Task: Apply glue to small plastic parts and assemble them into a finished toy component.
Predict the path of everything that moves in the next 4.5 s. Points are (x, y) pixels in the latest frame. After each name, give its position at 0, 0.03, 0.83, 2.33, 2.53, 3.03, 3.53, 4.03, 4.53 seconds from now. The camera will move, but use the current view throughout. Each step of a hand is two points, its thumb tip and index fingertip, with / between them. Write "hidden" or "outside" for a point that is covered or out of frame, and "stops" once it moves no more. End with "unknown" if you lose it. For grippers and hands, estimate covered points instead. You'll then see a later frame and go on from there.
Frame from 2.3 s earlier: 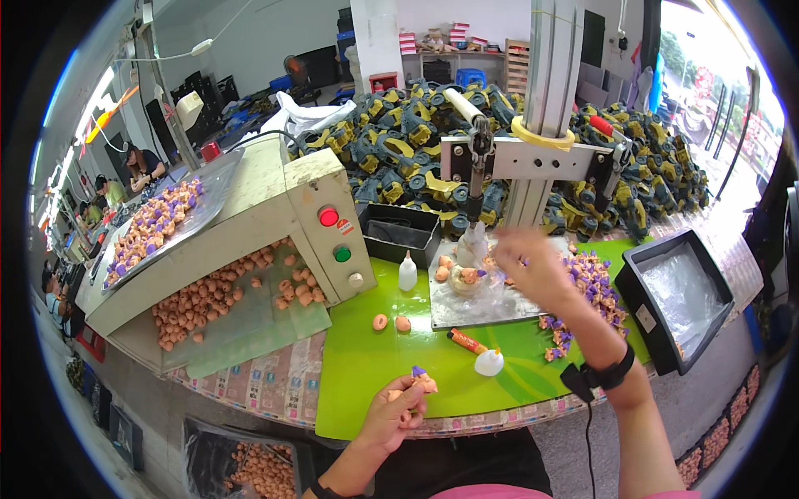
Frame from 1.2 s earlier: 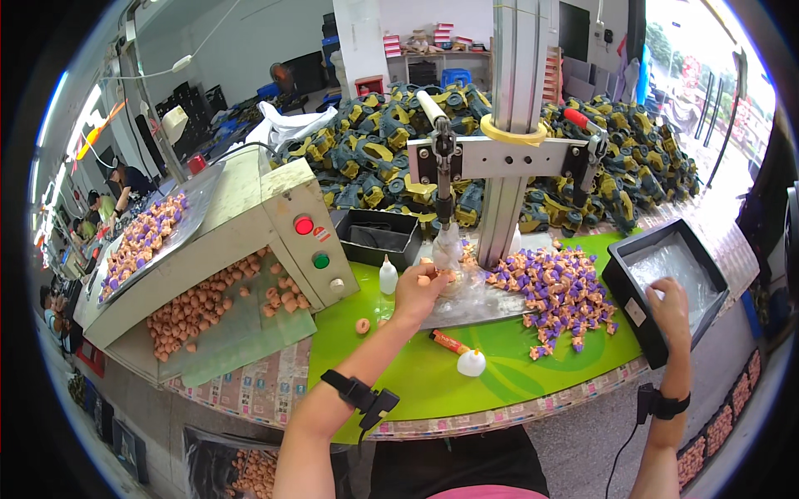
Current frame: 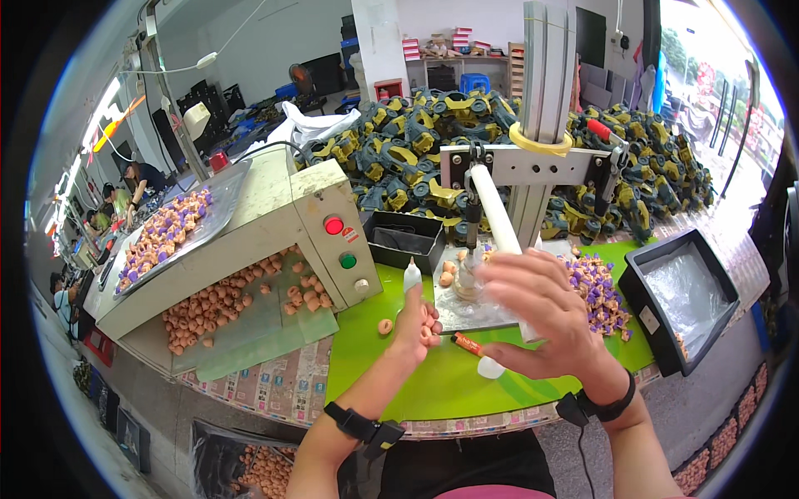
white glue bottle with yellow nozzle: (491, 367) (491, 367) (518, 376) (530, 392) (514, 368) (497, 365) stops
peach plastic toy head: hidden hidden (450, 385) (464, 389) (464, 388) (450, 390) (468, 399) (484, 403) (480, 404)
small purple toy body: hidden hidden hidden hidden hidden hidden (532, 353) (500, 397) (491, 395)
left hand: (428, 290)/(432, 310) (417, 291)/(426, 315) (443, 380)/(459, 375) (452, 388)/(467, 382) (453, 388)/(463, 379) (439, 394)/(451, 383) (457, 401)/(469, 389) (477, 409)/(487, 395) (473, 406)/(481, 401)
right hand: (491, 339)/(499, 285) (491, 341)/(503, 276) (505, 390)/(517, 360) (511, 403)/(529, 386) (503, 377)/(515, 359) (546, 344)/(551, 321) (535, 357)/(536, 345) (501, 403)/(505, 391) (501, 396)/(500, 391)

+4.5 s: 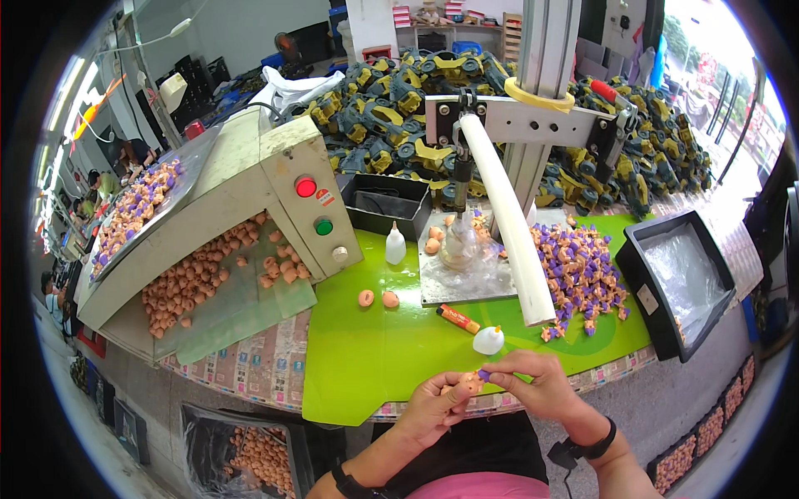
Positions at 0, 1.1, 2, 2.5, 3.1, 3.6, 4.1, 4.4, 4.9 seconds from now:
white glue bottle with yellow nozzle: (488, 341) (488, 341) (488, 341) (488, 341) (488, 341) (488, 341) (489, 343) (508, 363) (528, 388)
long white press lever: (509, 212) (509, 212) (509, 212) (509, 212) (453, 60) (512, 195) (511, 213) stops
peach and purple toy figure: hidden (464, 247) (576, 239) hidden hidden hidden hidden hidden hidden
peach plastic toy head: (471, 384) (414, 356) (432, 271) (455, 247) (455, 251) hidden hidden hidden hidden
small purple toy body: (483, 375) (408, 343) (427, 258) (448, 246) (460, 244) hidden hidden hidden hidden
peach plastic toy head: hidden hidden hidden hidden hidden hidden (427, 358) (444, 371) (450, 371)
peach plastic toy head: hidden hidden hidden hidden hidden hidden (415, 388) (426, 401) (433, 406)
left hand: (464, 386)/(472, 380) (401, 357)/(414, 352) (430, 269)/(433, 266) (463, 252)/(457, 241) (464, 252)/(454, 245) (446, 280)/(438, 259) (419, 351)/(435, 339) (438, 365)/(454, 356) (446, 374)/(455, 360)
right hand: (494, 377)/(493, 370) (479, 271)/(474, 259) (586, 245)/(584, 237) (663, 278)/(665, 271) (439, 95)/(458, 59) (482, 340)/(483, 312) (484, 362)/(500, 326) (499, 375)/(508, 349) (506, 401)/(529, 378)

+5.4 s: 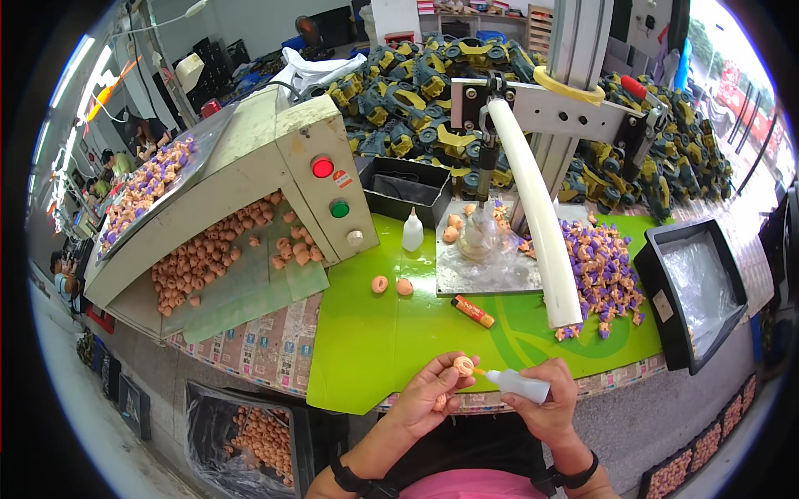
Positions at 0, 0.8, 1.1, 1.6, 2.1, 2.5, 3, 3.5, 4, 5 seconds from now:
white glue bottle with yellow nozzle: (522, 385) (521, 384) (521, 384) (526, 389) (531, 363) (494, 338) stops
long white press lever: (538, 206) (538, 206) (538, 206) (538, 206) (538, 206) (538, 206) (538, 206) (538, 206) (538, 206) (513, 36)
peach plastic toy head: (463, 366) (465, 367) (465, 367) (464, 366) (461, 366) (455, 365) (456, 365) (477, 379) (484, 388) (452, 374)
small purple toy body: hidden hidden hidden hidden hidden hidden hidden (493, 380) (496, 388) (458, 361)
left hand: (453, 371)/(461, 358) (455, 370)/(464, 359) (456, 370)/(464, 360) (454, 370)/(462, 359) (453, 370)/(459, 356) (445, 371)/(455, 353) (448, 369)/(457, 352) (466, 377)/(481, 367) (477, 388)/(486, 378) (444, 374)/(453, 371)
right hand: (501, 397)/(524, 375) (501, 396)/(525, 373) (500, 397)/(526, 376) (506, 397)/(531, 378) (515, 373)/(537, 356) (490, 352)/(507, 325) (549, 307)/(549, 301) (500, 393)/(497, 381) (503, 395)/(503, 384) (494, 68)/(495, 4)

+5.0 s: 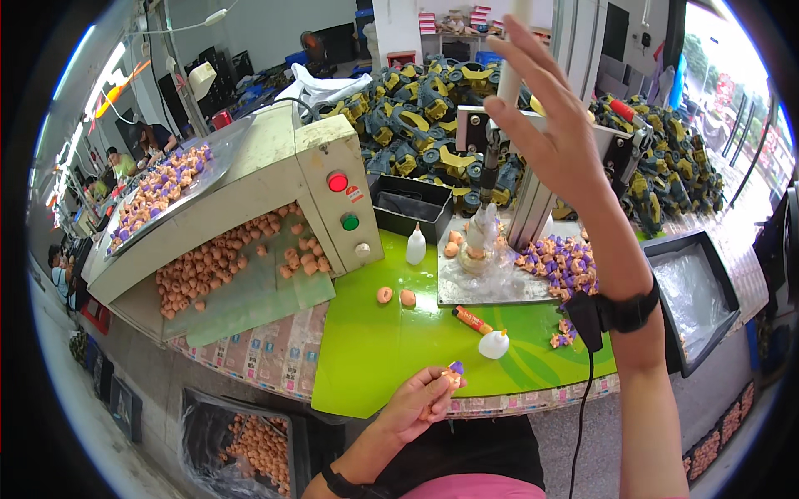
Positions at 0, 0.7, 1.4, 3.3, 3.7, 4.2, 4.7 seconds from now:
white glue bottle with yellow nozzle: (493, 344) (493, 344) (493, 344) (493, 344) (506, 373) (521, 391) (513, 388)
long white press lever: (511, 69) (528, 218) stops
peach plastic toy head: (476, 252) (479, 253) (672, 298) hidden hidden hidden hidden
peach plastic toy head: (452, 379) (430, 349) (462, 255) hidden hidden hidden hidden
small purple toy body: (457, 367) (432, 336) (459, 246) hidden hidden hidden hidden
peach plastic toy head: hidden (406, 382) hidden (437, 359) (446, 374) (455, 376) (460, 377)
left hand: (444, 379)/(452, 377) (429, 351)/(437, 342) (474, 257)/(469, 257) (434, 355)/(440, 336) (430, 369)/(452, 364) (443, 375)/(454, 362) (444, 373)/(458, 366)
right hand: (494, 102)/(497, 46) (483, 271)/(479, 263) (672, 298)/(673, 297) (491, 363)/(509, 327) (492, 387)/(504, 354) (499, 405)/(523, 380) (494, 400)/(515, 377)

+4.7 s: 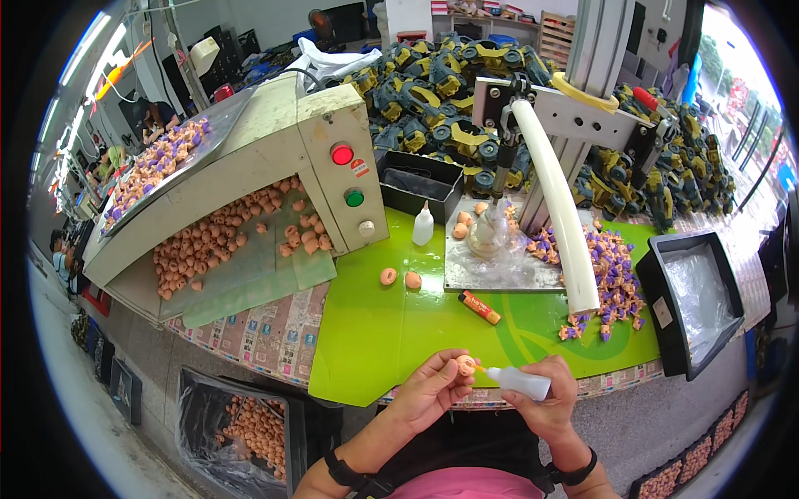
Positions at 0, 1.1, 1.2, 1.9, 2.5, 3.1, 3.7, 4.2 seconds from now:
white glue bottle with yellow nozzle: (522, 382) (501, 342) stops
long white press lever: (559, 200) (559, 200) (559, 200) (559, 200) (559, 200) (559, 200) (551, 32) (500, 51)
peach plastic toy head: (466, 366) (457, 368) (455, 367) (464, 377) (491, 387) (494, 389) (461, 369) (413, 345)
small purple toy body: hidden hidden hidden (546, 345) (503, 389) (508, 391) (469, 355) (412, 330)
left hand: (449, 362)/(464, 354) (445, 370)/(452, 355) (443, 371)/(450, 355) (447, 372)/(462, 363) (480, 388)/(494, 373) (482, 389)/(495, 378) (452, 370)/(459, 363) (407, 349)/(410, 339)
right hand: (501, 393)/(524, 370) (501, 358)/(513, 330) (501, 358)/(513, 330) (546, 354)/(544, 341) (512, 397)/(511, 384) (511, 397)/(511, 384) (548, 73)/(540, 6) (517, 254)/(510, 241)

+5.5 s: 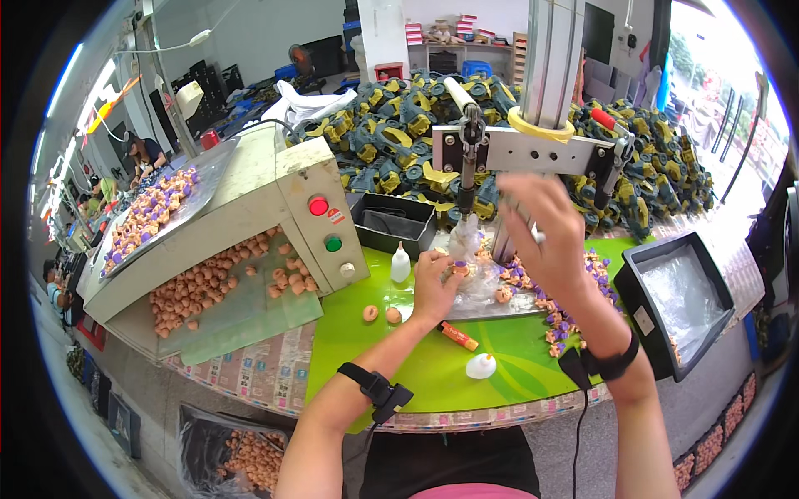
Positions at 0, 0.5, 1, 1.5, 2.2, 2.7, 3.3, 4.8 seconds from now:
white glue bottle with yellow nozzle: (481, 367) (481, 367) (481, 367) (481, 367) (481, 367) (481, 367) (494, 383) (502, 415)
long white press lever: (459, 95) (458, 93) (507, 223) (504, 239) stops
peach plastic toy head: (503, 294) (503, 294) (503, 294) (593, 303) (665, 306) hidden hidden hidden
peach plastic toy head: (370, 313) (370, 313) (370, 313) (367, 335) (363, 368) (430, 390) (438, 391) (441, 392)
peach plastic toy head: (393, 316) (393, 316) (393, 316) (398, 316) (350, 388) hidden hidden (420, 403)
left hand: (463, 273)/(452, 265) (467, 271)/(459, 264) (451, 293)/(445, 268) (398, 328)/(401, 311) (345, 359)/(358, 363) (403, 386)/(414, 386) (429, 394)/(442, 382) (436, 400)/(441, 383)
right hand: (509, 207)/(508, 186) (445, 69)/(499, 27) (476, 295)/(479, 269) (506, 304)/(501, 292) (664, 300)/(673, 290) (596, 340)/(600, 326) (481, 396)/(492, 365) (484, 425)/(505, 405)

